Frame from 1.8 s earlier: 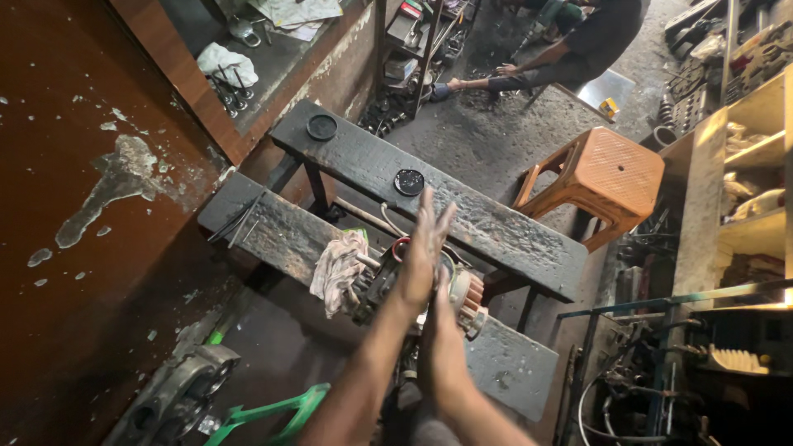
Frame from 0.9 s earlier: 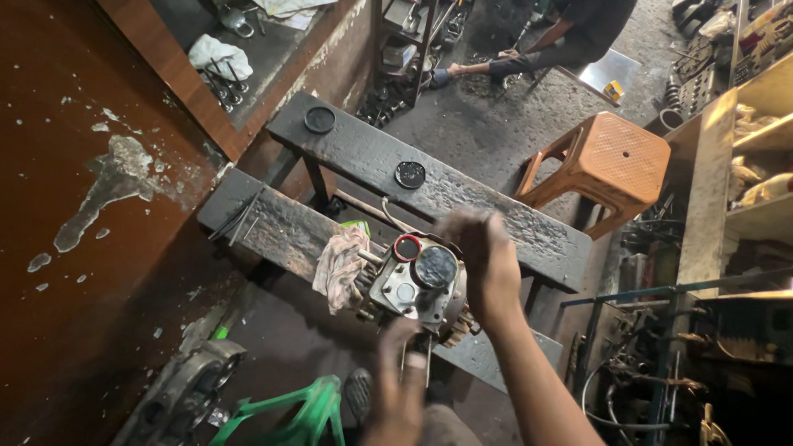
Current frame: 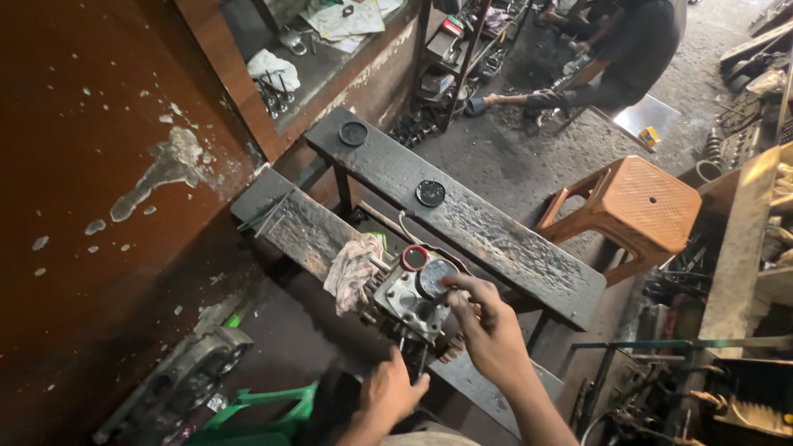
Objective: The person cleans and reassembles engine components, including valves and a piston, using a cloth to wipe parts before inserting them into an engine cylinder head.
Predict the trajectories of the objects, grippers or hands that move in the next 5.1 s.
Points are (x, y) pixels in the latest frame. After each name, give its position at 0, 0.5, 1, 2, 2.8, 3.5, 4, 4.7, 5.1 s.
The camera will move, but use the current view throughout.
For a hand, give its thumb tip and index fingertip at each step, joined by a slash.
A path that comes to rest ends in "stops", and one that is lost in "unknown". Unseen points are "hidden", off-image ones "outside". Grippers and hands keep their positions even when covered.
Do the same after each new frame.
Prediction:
dark valve lapping stick: (440, 301) (433, 302) (438, 307) (452, 300) hidden hidden (461, 298) (447, 295) (445, 300)
left hand: (428, 378)/(390, 352) (426, 378)/(392, 351) (427, 384)/(391, 352) (425, 366)/(393, 331) (459, 247)/(448, 211) (483, 328)/(463, 274) (507, 349)/(471, 285) (460, 391)/(441, 345) (466, 382)/(439, 325)
right hand: (451, 299)/(445, 283) (446, 306)/(440, 299) (450, 302)/(440, 292) (453, 290)/(459, 282) (482, 271)/(465, 259) (515, 235)/(503, 219) (511, 232)/(513, 211) (497, 236)/(461, 251) (474, 250)/(474, 290)

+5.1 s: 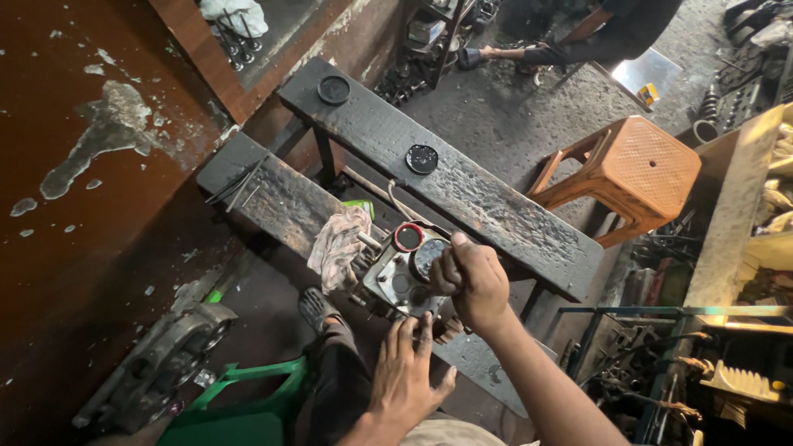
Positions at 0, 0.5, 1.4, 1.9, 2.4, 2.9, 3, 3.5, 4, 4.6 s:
dark valve lapping stick: (429, 291) (429, 289) (434, 291) (427, 292) (437, 285) (445, 283) (433, 288) stops
left hand: (452, 369)/(425, 311) (463, 356)/(432, 305) (433, 352)/(416, 304) (408, 325)/(401, 284) (403, 324)/(405, 287) (403, 318)/(406, 285) (403, 321)/(405, 284) (411, 327)/(404, 287) (418, 328)/(405, 296) (412, 316)/(409, 279)
right hand: (462, 235)/(462, 279) (461, 238)/(463, 282) (458, 287)/(442, 275) (443, 291)/(437, 279) (450, 285)/(441, 270) (433, 291)/(441, 279) (438, 290)/(441, 279) (445, 289)/(435, 274) stops

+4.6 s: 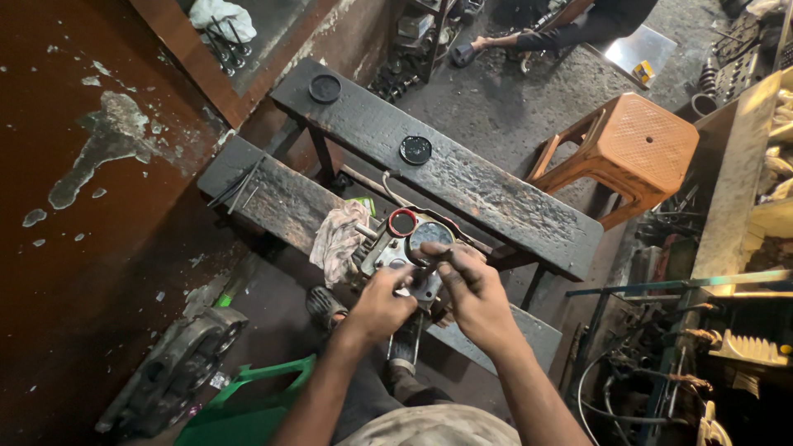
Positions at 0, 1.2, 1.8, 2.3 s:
dark valve lapping stick: (429, 269) (441, 270) (444, 256) (429, 256)
left hand: (411, 300)/(406, 265) (353, 274)/(338, 249) (332, 257)/(327, 259) (325, 257)/(296, 250)
right hand: (441, 267)/(428, 252) (429, 280)/(435, 269) (436, 278)/(446, 240) (444, 249)/(440, 232)

